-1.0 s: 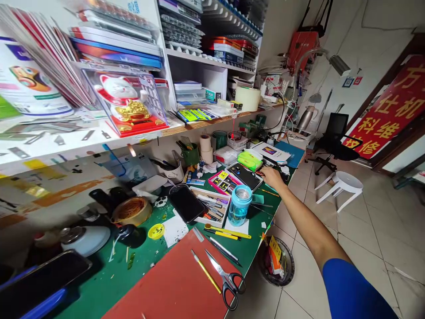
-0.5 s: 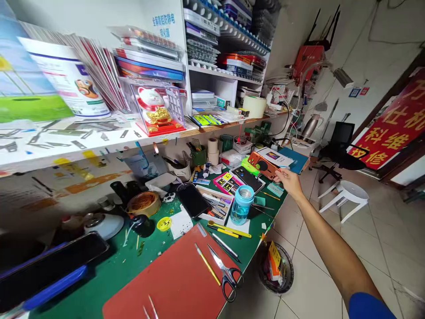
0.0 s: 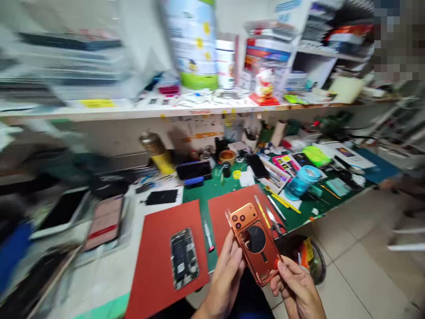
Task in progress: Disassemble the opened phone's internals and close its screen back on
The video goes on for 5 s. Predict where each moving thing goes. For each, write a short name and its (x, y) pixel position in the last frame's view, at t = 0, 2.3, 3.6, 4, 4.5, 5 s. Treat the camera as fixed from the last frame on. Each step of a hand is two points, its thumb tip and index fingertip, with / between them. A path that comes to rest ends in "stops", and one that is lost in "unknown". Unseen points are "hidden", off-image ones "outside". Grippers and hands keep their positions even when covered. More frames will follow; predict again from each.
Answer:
orange phone frame with black round coil: (255, 243) (203, 240) stops
orange phone housing with solid back: hidden hidden (219, 299) (228, 256) (224, 249) (195, 279)
blue bubble wrap sleeve: hidden hidden outside outside (118, 312) (121, 301)

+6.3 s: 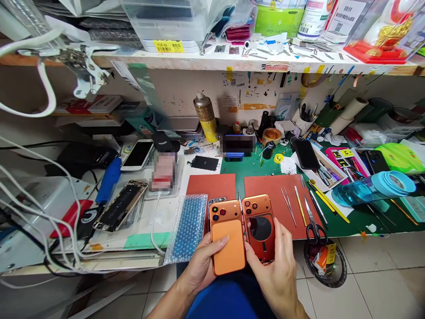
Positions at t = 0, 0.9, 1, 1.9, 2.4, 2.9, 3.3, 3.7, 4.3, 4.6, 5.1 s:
orange phone housing with solid back: (227, 237) (228, 239) (229, 238) (231, 240) (232, 240) (233, 239) (234, 240) (236, 239) (235, 240) (235, 239) (236, 235)
left hand: (229, 238)/(234, 229) (231, 241)/(233, 219) (231, 240)/(233, 219) (234, 240)/(239, 222) (235, 241)/(239, 222) (235, 241)/(240, 222) (237, 240)/(240, 221) (241, 250)/(244, 224) (241, 252)/(243, 230) (241, 249)/(244, 225) (240, 243)/(244, 222)
right hand: (250, 242)/(276, 217) (259, 244)/(273, 222) (260, 244)/(273, 222) (260, 233)/(271, 219) (261, 233)/(272, 220) (261, 236)/(273, 221) (262, 235)/(274, 221) (263, 235)/(275, 222) (261, 234)/(273, 222) (262, 235)/(274, 222) (274, 232)/(273, 220)

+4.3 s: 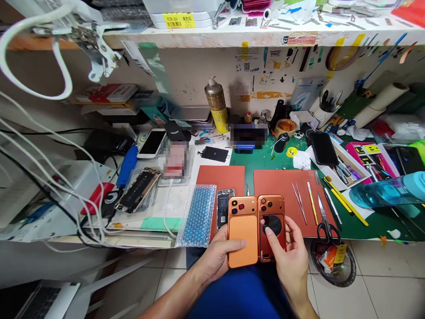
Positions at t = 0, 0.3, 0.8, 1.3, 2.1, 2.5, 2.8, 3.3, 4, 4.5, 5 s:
orange phone frame with black round coil: (272, 228) (272, 228) (271, 226) (271, 226) (271, 225) (271, 226) (272, 226) (272, 226) (277, 227) (272, 245) (270, 241)
orange phone housing with solid back: (242, 231) (243, 231) (244, 226) (242, 225) (242, 224) (243, 224) (243, 225) (243, 225) (247, 228) (257, 225) (264, 231)
left hand: (248, 244)/(251, 222) (248, 241)/(251, 217) (247, 235)/(252, 215) (246, 234)/(252, 213) (247, 234)/(251, 209) (247, 235)/(250, 212) (248, 234)/(251, 210) (246, 233)/(249, 208) (254, 231)/(255, 220) (269, 228)/(264, 208) (282, 234)/(264, 207)
right hand: (269, 228)/(282, 217) (270, 229)/(283, 217) (283, 227)/(282, 215) (285, 230)/(284, 215) (285, 230)/(284, 216) (286, 230)/(284, 216) (285, 230)/(285, 216) (283, 229)/(283, 215) (290, 233)/(291, 219) (278, 237)/(270, 221) (272, 238)/(264, 222)

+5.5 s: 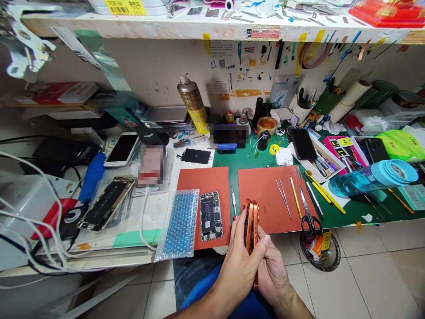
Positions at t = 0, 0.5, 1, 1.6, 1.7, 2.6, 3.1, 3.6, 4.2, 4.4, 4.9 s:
orange phone frame with black round coil: (256, 241) (255, 242) (280, 253) (269, 244) (269, 242) (266, 244) (266, 245) (269, 247) (265, 242) stops
orange phone housing with solid back: (250, 232) (249, 232) (247, 227) (254, 238) (252, 240) (260, 243) (260, 243) (250, 243) (233, 245) stops
left hand: (265, 234)/(249, 209) (266, 234)/(251, 208) (268, 235)/(250, 207) (263, 230)/(256, 209) (264, 233)/(256, 211) (276, 249)/(258, 212) (276, 250)/(258, 213) (260, 242)/(252, 214) (233, 239)/(237, 221) (232, 239)/(235, 224) (232, 239)/(230, 220)
right hand: (257, 239)/(250, 223) (257, 240)/(252, 223) (280, 251)/(278, 234) (270, 241)/(266, 224) (269, 240)/(265, 223) (269, 241)/(263, 224) (269, 241)/(262, 225) (275, 241)/(270, 225) (282, 247)/(280, 231) stops

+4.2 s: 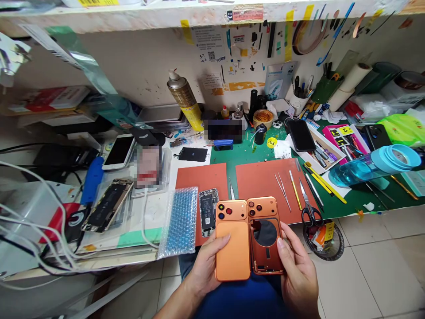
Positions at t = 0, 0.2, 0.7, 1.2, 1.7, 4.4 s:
orange phone frame with black round coil: (265, 236) (263, 236) (264, 235) (266, 233) (277, 231) outside
orange phone housing with solid back: (232, 240) (231, 240) (231, 239) (234, 238) (234, 239) (259, 198)
left hand: (232, 234)/(237, 217) (231, 235)/(234, 220) (231, 235)/(230, 215) (233, 235)/(231, 214) (233, 234)/(238, 212) outside/(131, 277)
right hand: (281, 239)/(280, 224) (279, 239)/(276, 224) (281, 238)/(278, 222) (282, 238)/(281, 222) (293, 234)/(293, 221) (162, 318)/(171, 316)

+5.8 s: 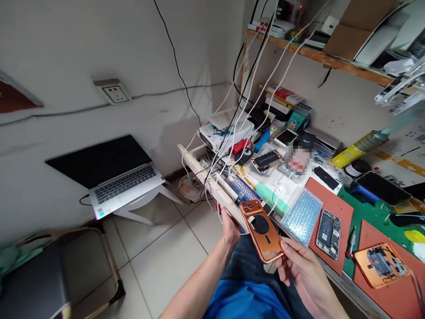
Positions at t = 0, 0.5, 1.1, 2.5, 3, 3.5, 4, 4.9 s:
orange phone frame with black round coil: (261, 230) (245, 198) (237, 179) hidden hidden hidden hidden hidden
blue bubble wrap sleeve: (303, 215) (303, 215) (303, 215) (303, 215) (303, 215) (303, 215) (305, 206) hidden
cream workbench drawer: hidden hidden (206, 188) (219, 176) (219, 176) (219, 176) (219, 176) hidden
right hand: (281, 241)/(273, 241) (250, 203)/(252, 210) (242, 186)/(243, 184) unknown

